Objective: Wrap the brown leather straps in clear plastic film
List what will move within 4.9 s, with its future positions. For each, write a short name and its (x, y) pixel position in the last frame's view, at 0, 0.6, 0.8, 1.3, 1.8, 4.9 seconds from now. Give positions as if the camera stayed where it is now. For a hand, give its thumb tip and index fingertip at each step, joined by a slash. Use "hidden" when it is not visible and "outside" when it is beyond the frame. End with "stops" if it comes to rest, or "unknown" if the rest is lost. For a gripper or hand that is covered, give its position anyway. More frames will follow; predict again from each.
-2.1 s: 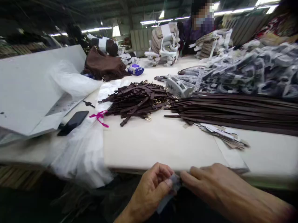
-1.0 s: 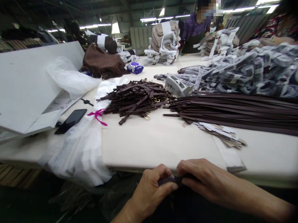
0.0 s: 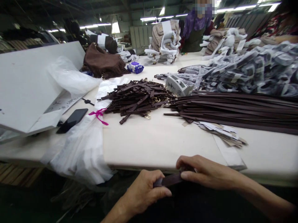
brown leather strap: (172, 180) (167, 185) (166, 181) (166, 184) (159, 187) outside
clear plastic sleeve: (158, 183) (159, 186) (157, 183) (162, 186) (158, 187) outside
left hand: (175, 193)/(168, 191) (174, 210)/(171, 169) (162, 194)/(156, 193) (171, 198)/(164, 195) (171, 202)/(168, 188) unknown
right hand: (179, 180)/(177, 178) (174, 186)/(166, 180) (173, 178)/(170, 177) (172, 183)/(177, 187) (167, 184)/(169, 183) (53, 208)/(81, 195)

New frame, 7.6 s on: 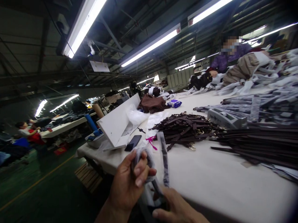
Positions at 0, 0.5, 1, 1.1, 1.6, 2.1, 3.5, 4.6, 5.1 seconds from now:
brown leather strap: (150, 177) (162, 180) (168, 187) (180, 189) (155, 178) (180, 203) (221, 181) (222, 170) (217, 172)
clear plastic sleeve: (150, 177) (162, 180) (168, 187) (180, 189) (155, 178) (180, 203) (221, 181) (222, 170) (217, 172)
left hand: (136, 152)/(143, 157) (162, 185)/(164, 176) (167, 193)/(168, 178) (182, 211)/(181, 200) (139, 168)/(147, 175) outside/(188, 215) (237, 206)/(228, 197) unknown
right hand: (158, 204)/(153, 200) (203, 208)/outside (210, 209)/(199, 217) (202, 186)/(188, 195) (173, 204)/(173, 211) (196, 214)/outside (238, 198)/(231, 193) (249, 194)/(232, 176) outside

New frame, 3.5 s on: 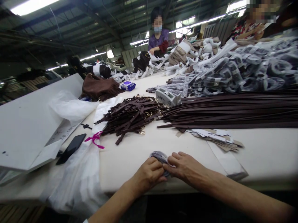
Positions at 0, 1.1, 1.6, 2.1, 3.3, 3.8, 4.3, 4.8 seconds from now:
brown leather strap: (160, 161) (160, 152) (157, 155) (154, 157) (149, 158) (154, 164) (156, 167) (154, 167)
clear plastic sleeve: (160, 161) (160, 152) (157, 155) (154, 157) (149, 158) (154, 164) (156, 167) (154, 167)
brown and white paper strip: hidden hidden (200, 131) (202, 127) (160, 161) (152, 161) (159, 168) (158, 169)
right hand: (170, 171)/(166, 168) (176, 166)/(167, 155) (202, 131)/(203, 132) (212, 133)/(212, 138) (162, 162)/(168, 169) (176, 179)/(163, 177) (164, 174)/(166, 176) (162, 171)/(164, 175)

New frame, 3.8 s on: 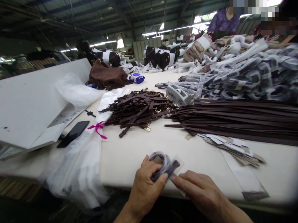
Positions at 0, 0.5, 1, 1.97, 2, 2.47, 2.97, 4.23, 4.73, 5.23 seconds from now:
brown and white paper strip: (160, 162) (165, 170) (165, 172) (166, 176) (166, 176) (167, 178) (171, 184) hidden hidden hidden
piece of clear tape: hidden hidden hidden hidden hidden hidden hidden hidden (193, 91) (182, 131)
left hand: (166, 176)/(167, 176) (164, 185)/(168, 171) (165, 184)/(165, 165) (164, 181)/(166, 177) (165, 181)/(167, 176) (164, 182)/(167, 180) (164, 183)/(170, 184) unknown
right hand: (187, 188)/(172, 183) (171, 177)/(173, 180) (168, 174)/(171, 179) (172, 176)/(172, 180) (172, 176)/(172, 180) (172, 176)/(168, 180) (175, 178)/(169, 183) (196, 89)/(195, 91) (192, 88)/(191, 89) (182, 127)/(185, 132)

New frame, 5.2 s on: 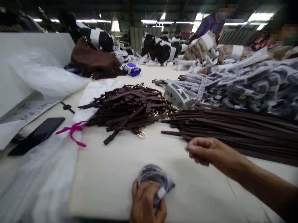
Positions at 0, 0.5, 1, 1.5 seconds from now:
brown leather strap: hidden (152, 184) (154, 184) (173, 199)
clear plastic sleeve: hidden (152, 184) (154, 184) (173, 199)
brown and white paper strip: hidden (164, 200) (162, 198) (170, 200)
piece of clear tape: (187, 149) (166, 201) (163, 199) (171, 201)
right hand: (188, 145)/(189, 150) (164, 205)/(170, 214) (168, 218)/(178, 204) (175, 208)/(193, 202)

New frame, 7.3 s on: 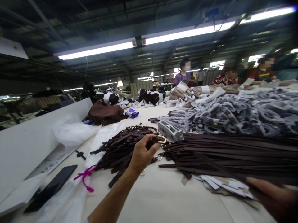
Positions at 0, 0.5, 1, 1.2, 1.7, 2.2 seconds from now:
short brown strap with gold buckle: (156, 141) (164, 173) outside outside outside outside
long brown leather strap: hidden hidden (191, 218) outside outside outside
left hand: (158, 144)/(157, 140) (181, 189)/(170, 182) outside outside outside outside

